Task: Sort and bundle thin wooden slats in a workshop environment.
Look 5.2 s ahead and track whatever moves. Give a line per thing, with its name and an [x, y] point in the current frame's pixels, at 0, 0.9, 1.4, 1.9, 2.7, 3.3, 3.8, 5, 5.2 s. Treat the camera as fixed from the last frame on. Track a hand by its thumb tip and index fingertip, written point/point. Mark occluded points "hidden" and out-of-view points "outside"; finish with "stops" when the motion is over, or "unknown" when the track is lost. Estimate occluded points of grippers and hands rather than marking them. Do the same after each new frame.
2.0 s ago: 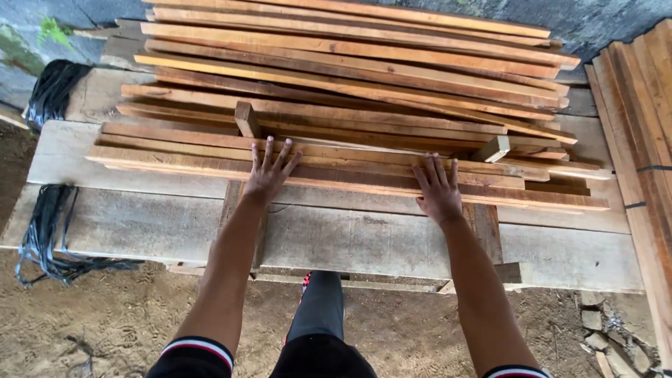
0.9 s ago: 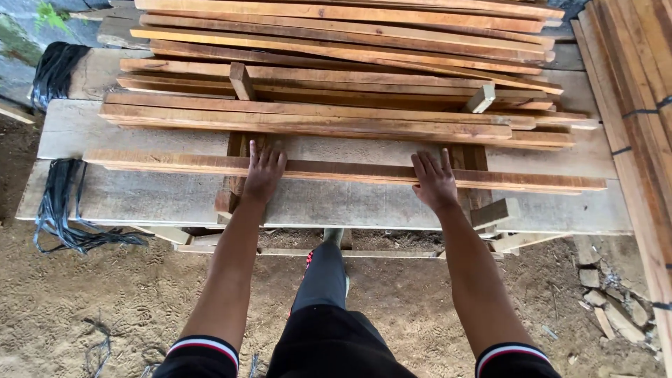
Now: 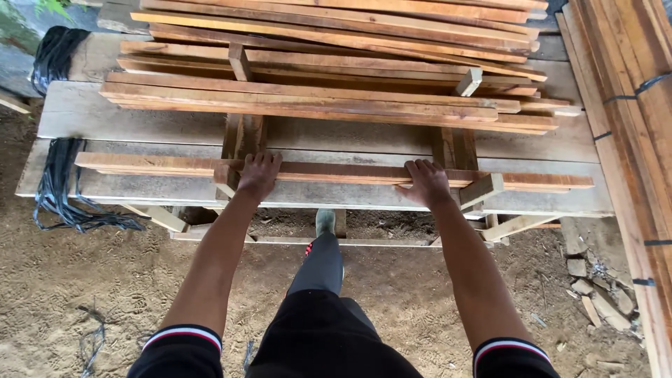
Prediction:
stack of reddish rough-sawn wooden slats: [336, 173] [337, 169] [344, 166] [351, 168] [354, 161] [354, 161] [361, 162] [354, 166] [350, 157]
left hand: [272, 178]/[277, 157] [336, 159]/[323, 169] [328, 158]/[319, 172] [291, 160]/[278, 172] [294, 155]/[286, 167] [298, 156]/[288, 168] [296, 153]/[287, 160] [294, 154]/[286, 162] [294, 147]/[292, 153]
right hand: [401, 182]/[409, 164] [333, 166]/[343, 174] [403, 162]/[414, 170] [412, 167]/[421, 165] [418, 153]/[424, 160] [425, 157]/[426, 162] [420, 156]/[421, 162] [414, 156]/[420, 158] [425, 140]/[426, 143]

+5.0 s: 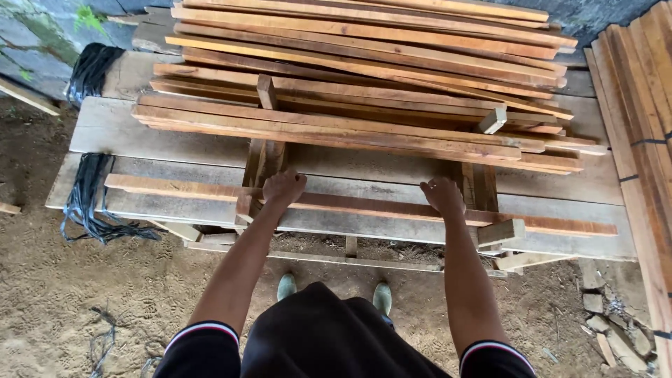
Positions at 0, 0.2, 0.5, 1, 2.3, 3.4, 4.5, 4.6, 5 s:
stack of yellowish wooden slats: [328, 133] [328, 133] [325, 130] [320, 132] [322, 154] [318, 171] [318, 181] stops
left hand: [302, 179]/[293, 185] [303, 171]/[301, 176] [299, 134]/[293, 148] [291, 129]/[287, 141] [308, 132]/[311, 138] [300, 161]/[292, 166] [339, 177]/[334, 181] [339, 176]/[334, 181] [301, 173]/[290, 180]
right hand: [422, 186]/[428, 188] [434, 172]/[435, 174] [455, 143]/[455, 157] [450, 145]/[448, 160] [437, 143]/[438, 145] [422, 171]/[428, 182] [366, 181]/[376, 188] [359, 179]/[369, 186] [417, 186]/[424, 194]

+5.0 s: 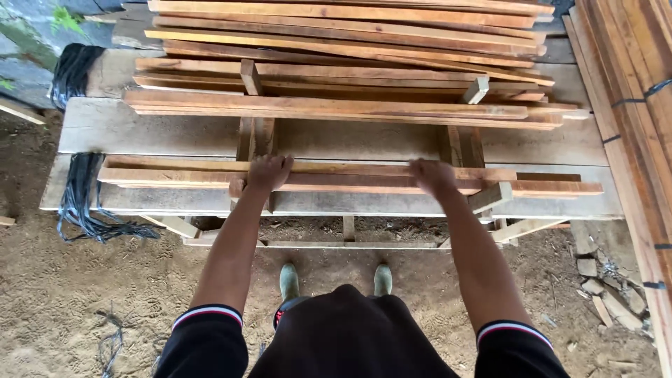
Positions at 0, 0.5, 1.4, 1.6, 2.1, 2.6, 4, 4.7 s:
stack of orange-brown wooden slats: [326, 106] [326, 106] [326, 106] [326, 106] [326, 106] [316, 85] [315, 94] [312, 112]
left hand: [290, 160]/[280, 169] [287, 160]/[279, 168] [287, 159]/[279, 168] [285, 160]/[279, 170] [290, 150]/[274, 154] [296, 116]/[290, 92] [292, 122]/[287, 105] [292, 111]/[287, 120]
right hand: [407, 165]/[415, 172] [412, 162]/[419, 170] [412, 163]/[417, 178] [412, 162]/[417, 175] [409, 150]/[415, 150] [403, 114]/[412, 98] [390, 116]/[410, 102] [400, 113]/[405, 122]

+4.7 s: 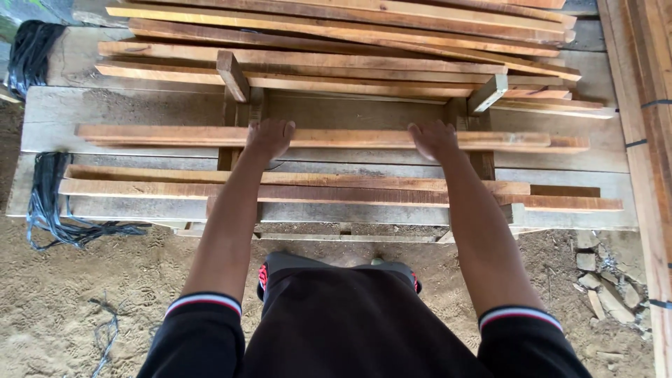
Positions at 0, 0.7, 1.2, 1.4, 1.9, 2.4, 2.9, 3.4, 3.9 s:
stack of orange-brown wooden slats: [314, 138] [313, 149] [314, 162] [315, 166] [317, 170] stops
left hand: [292, 125]/[286, 132] [291, 136]/[285, 139] [296, 155]/[287, 161] [297, 158]/[290, 161] [290, 165]/[286, 167] [293, 168]/[286, 168] [294, 169]/[288, 167] [261, 170]/[262, 172] [183, 162]/[180, 168]
right hand: [411, 129]/[415, 135] [410, 142]/[414, 148] [411, 160]/[421, 168] [416, 163]/[425, 164] [425, 168]/[433, 170] [420, 171]/[428, 173] [342, 186]/[361, 178] [300, 178]/[314, 179] [302, 179]/[314, 176]

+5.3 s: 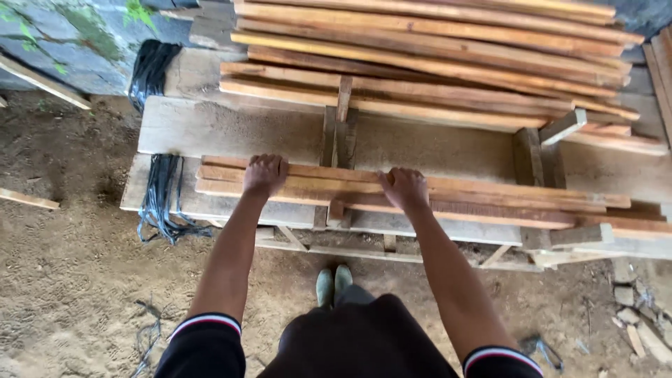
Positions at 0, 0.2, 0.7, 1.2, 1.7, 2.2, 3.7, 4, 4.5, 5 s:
left hand: [284, 162]/[281, 168] [283, 164]/[281, 170] [283, 165]/[281, 169] [283, 168]/[280, 169] [185, 165]/[190, 150] [200, 158]/[209, 145] [196, 153]/[206, 147] [196, 156]/[206, 148] [239, 168]/[239, 152] [234, 171]/[232, 164]
right hand: [376, 178]/[394, 185] [379, 179]/[393, 184] [382, 176]/[393, 181] [327, 176]/[352, 176] [284, 172]/[300, 166] [291, 173]/[303, 162] [278, 162]/[286, 171] [271, 164]/[279, 172] [271, 172]/[282, 161] [273, 173]/[286, 174]

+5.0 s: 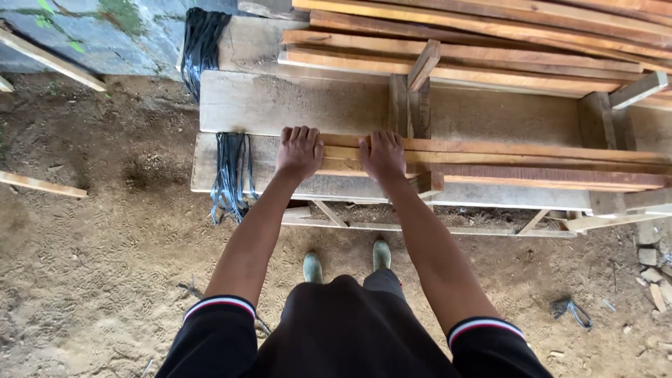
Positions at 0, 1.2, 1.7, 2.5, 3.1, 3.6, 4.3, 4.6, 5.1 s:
stack of orange-brown wooden slats: [491, 148] [498, 145] [500, 147] [502, 134] stops
black plastic tying strap: hidden [243, 174] [242, 165] [301, 176] [454, 154] [529, 119] [517, 128] stops
left hand: [320, 139]/[315, 133] [246, 156]/[241, 156] [246, 140]/[250, 140] [306, 132]/[312, 136] [436, 98]/[438, 102] [457, 102]/[457, 105] [477, 133]/[465, 132] [481, 135]/[470, 132] [470, 137]/[462, 137]
right hand: [362, 140]/[373, 141] [330, 141]/[347, 134] [331, 144]/[348, 139] [341, 140]/[346, 129] [441, 116]/[437, 114] [547, 131]/[543, 132] [528, 135]/[532, 129] [524, 134]/[528, 130] [522, 134]/[528, 129]

